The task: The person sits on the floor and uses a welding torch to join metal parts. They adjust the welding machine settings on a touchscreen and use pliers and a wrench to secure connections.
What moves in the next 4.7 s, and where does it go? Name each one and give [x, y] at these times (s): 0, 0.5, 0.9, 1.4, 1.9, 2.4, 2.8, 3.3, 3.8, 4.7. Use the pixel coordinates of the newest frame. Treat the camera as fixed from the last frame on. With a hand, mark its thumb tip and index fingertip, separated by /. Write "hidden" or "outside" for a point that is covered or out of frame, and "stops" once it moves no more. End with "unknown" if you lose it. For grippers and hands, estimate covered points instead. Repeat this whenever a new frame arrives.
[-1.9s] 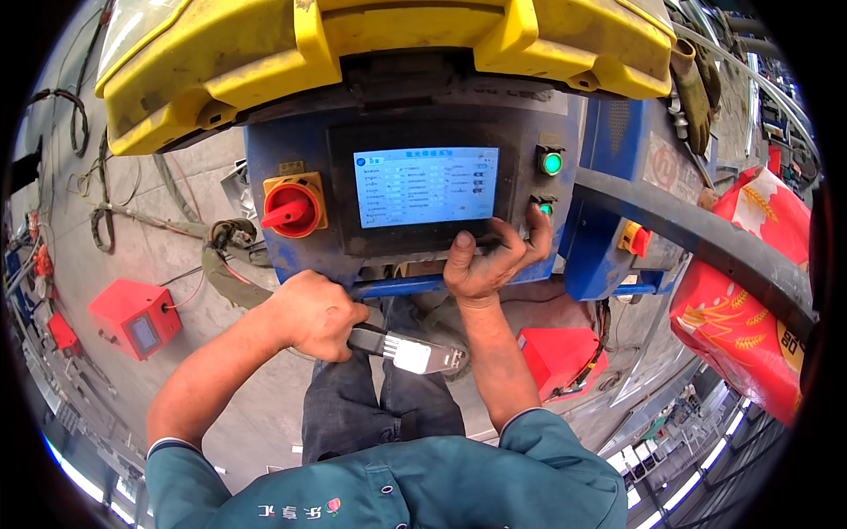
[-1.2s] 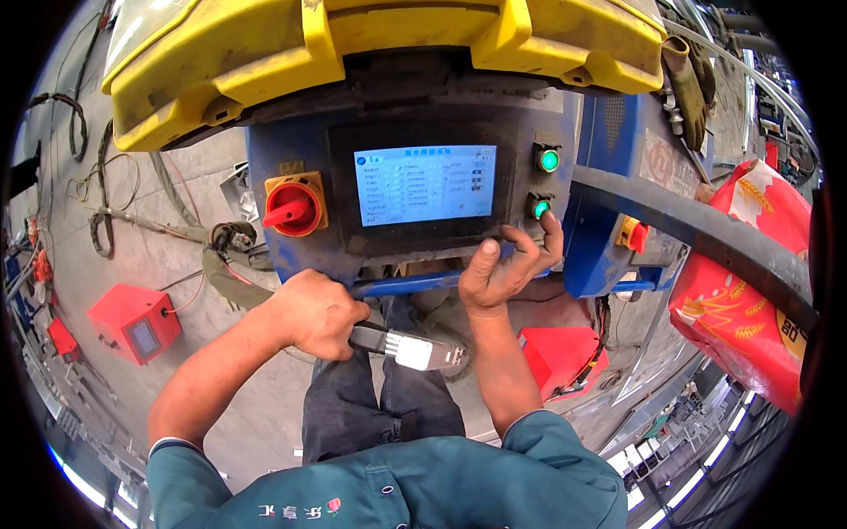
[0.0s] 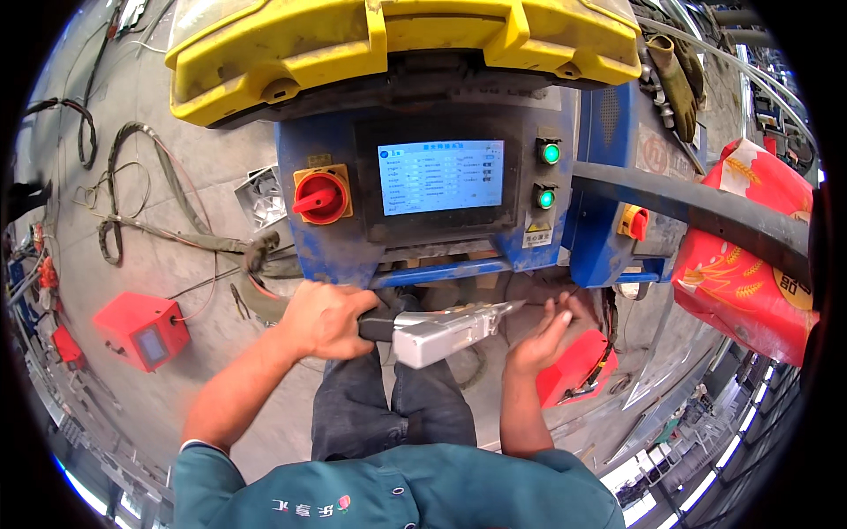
silver handheld welding torch: [439, 333] [334, 336] [309, 351] [311, 320] stops
left hand: [367, 341]/[367, 312] [327, 387]/[310, 371] [317, 393]/[280, 367] [311, 376]/[278, 340] [311, 365]/[265, 329] [311, 363]/[266, 328] [314, 370]/[279, 329] [316, 367]/[277, 328] [315, 371]/[291, 345] [316, 368]/[278, 334]
right hand: [567, 316]/[570, 299] [313, 432]/[296, 405] [318, 430]/[300, 398] [303, 423]/[299, 399] [304, 423]/[297, 402] [300, 420]/[293, 397] [303, 419]/[296, 399] [300, 418]/[293, 395] [304, 416]/[298, 386] [302, 417]/[292, 394]

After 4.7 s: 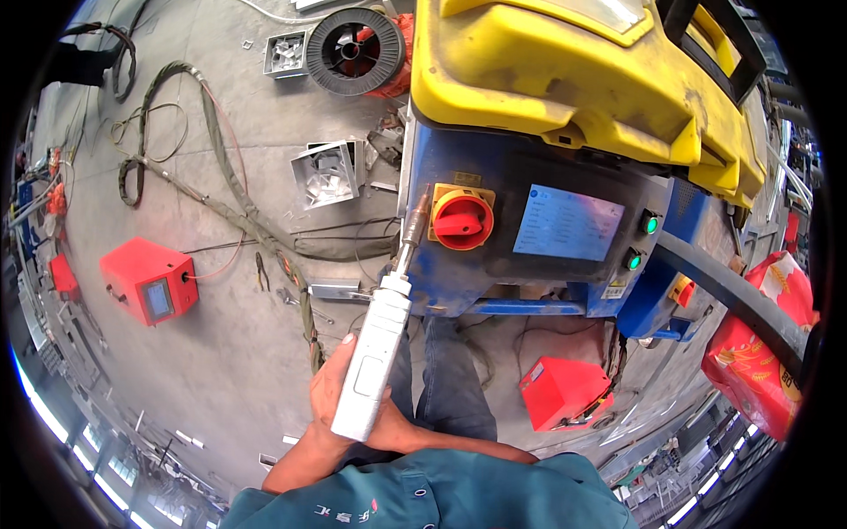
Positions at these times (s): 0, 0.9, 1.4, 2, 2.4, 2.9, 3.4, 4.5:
silver handheld welding torch: [383, 331] [390, 333] [360, 333] [355, 333] [385, 332] [394, 332] [369, 331] [375, 329]
left hand: [385, 383]/[355, 346] [386, 378]/[351, 340] [363, 380]/[337, 351] [379, 382]/[346, 343] [388, 379]/[357, 343] [394, 373]/[356, 336] [382, 377]/[346, 339] [394, 373]/[373, 342]
right hand: [340, 421]/[333, 396] [341, 417]/[332, 393] [339, 417]/[342, 376] [338, 412]/[341, 373] [339, 415]/[336, 389] [357, 382]/[358, 370] [346, 413]/[349, 372] [354, 400]/[363, 355]

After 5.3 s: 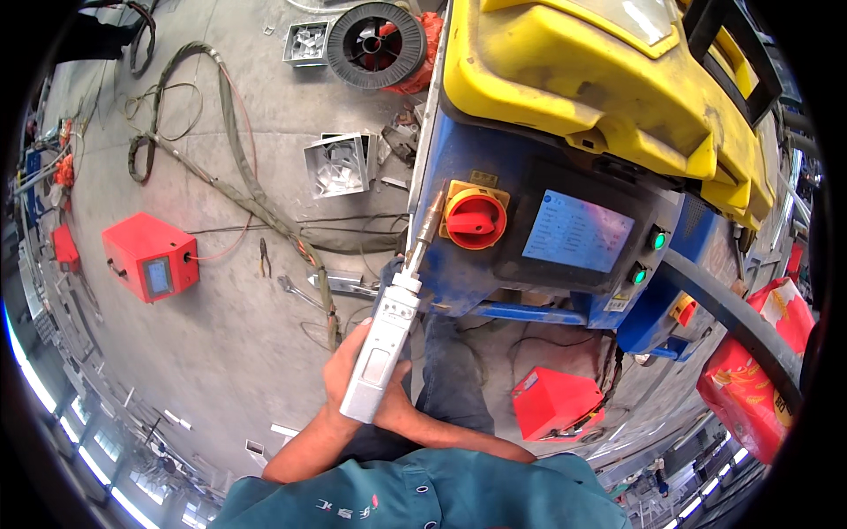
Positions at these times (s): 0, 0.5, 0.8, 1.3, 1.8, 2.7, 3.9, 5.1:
silver handheld welding torch: [392, 325] [197, 498] hidden hidden hidden outside [244, 385] [287, 323]
left hand: [400, 364]/[371, 329] outside/[178, 481] unknown

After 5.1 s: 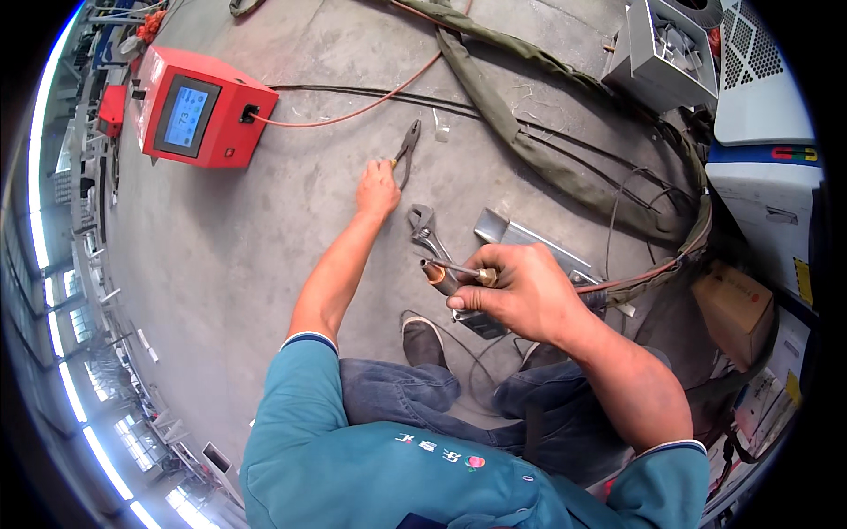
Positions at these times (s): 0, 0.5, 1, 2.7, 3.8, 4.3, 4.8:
silver handheld welding torch: [463, 294] [451, 291] [444, 280] [423, 282] [417, 297] [411, 289] [411, 292]
yellow-handled pliers: [406, 149] [402, 152] [278, 202] [332, 290] [327, 300] [333, 304] [335, 308]
left hand: [389, 180]/[389, 162] [397, 181]/[395, 171] [288, 262]/[286, 240] [282, 333]/[319, 283] [279, 327]/[307, 298] [276, 343]/[314, 264] [279, 345]/[318, 283]
right hand: [452, 300]/[470, 277] [438, 300]/[450, 277] [439, 286]/[449, 265] [426, 297]/[441, 280] [414, 323]/[405, 289] [410, 311]/[400, 281] [407, 319]/[398, 289]

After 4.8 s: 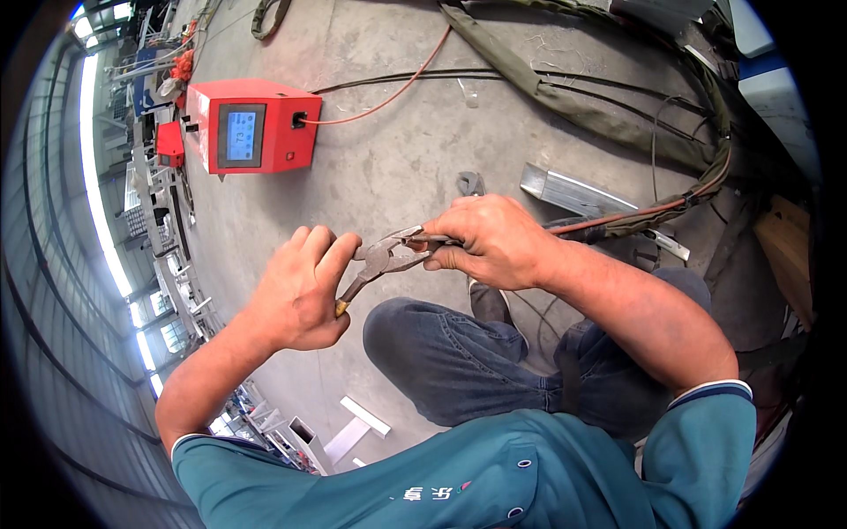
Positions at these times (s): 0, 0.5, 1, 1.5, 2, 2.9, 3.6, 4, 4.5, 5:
silver handheld welding torch: [433, 243] [434, 236] [436, 238] [439, 254] [443, 260] [441, 249] [441, 255] [443, 256] [444, 254] [450, 259]
left hand: [330, 300]/[352, 244] [333, 308]/[355, 242] [335, 303]/[356, 241] [333, 299]/[358, 246] [325, 296]/[356, 243] [321, 291]/[352, 238] [318, 294]/[352, 242] [321, 291]/[351, 243] [320, 287]/[352, 240] [323, 283]/[361, 227]
right hand: [431, 267]/[421, 241] [437, 256]/[425, 236] [437, 258]/[424, 237] [439, 275]/[428, 255] [441, 281]/[428, 261] [448, 274]/[430, 246] [444, 278]/[436, 257] [446, 277]/[438, 256] [447, 276]/[439, 255] [449, 281]/[445, 260]

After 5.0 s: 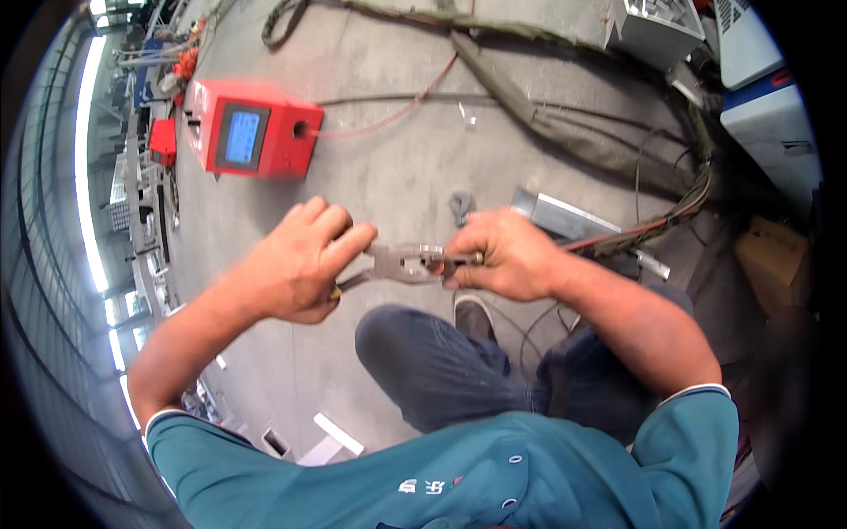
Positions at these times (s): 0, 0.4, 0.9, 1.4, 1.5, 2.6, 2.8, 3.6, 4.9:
silver handheld welding torch: [450, 263] [453, 229] [490, 204] [497, 181] [502, 176] [647, 258] [630, 189] [598, 223] [455, 269]
yellow-handled pliers: [380, 264] [364, 247] [443, 229] [419, 234] [419, 234] [419, 234] [419, 234] [419, 234] hidden
left hand: [324, 280]/[370, 226] [342, 298]/[343, 209] [438, 221]/[428, 182] [530, 229]/[504, 169] [536, 226]/[505, 175] [621, 302]/[620, 224] [624, 273]/[612, 190] [564, 263]/[577, 224] [442, 292]/[457, 254]
right hand: [449, 283]/[444, 265] [446, 244]/[443, 226] [475, 200]/[480, 167] [489, 172]/[504, 110] [494, 156]/[516, 67] [705, 189]/[720, 192] [623, 230]/[676, 192] [558, 285]/[573, 208] [479, 307]/[480, 269]

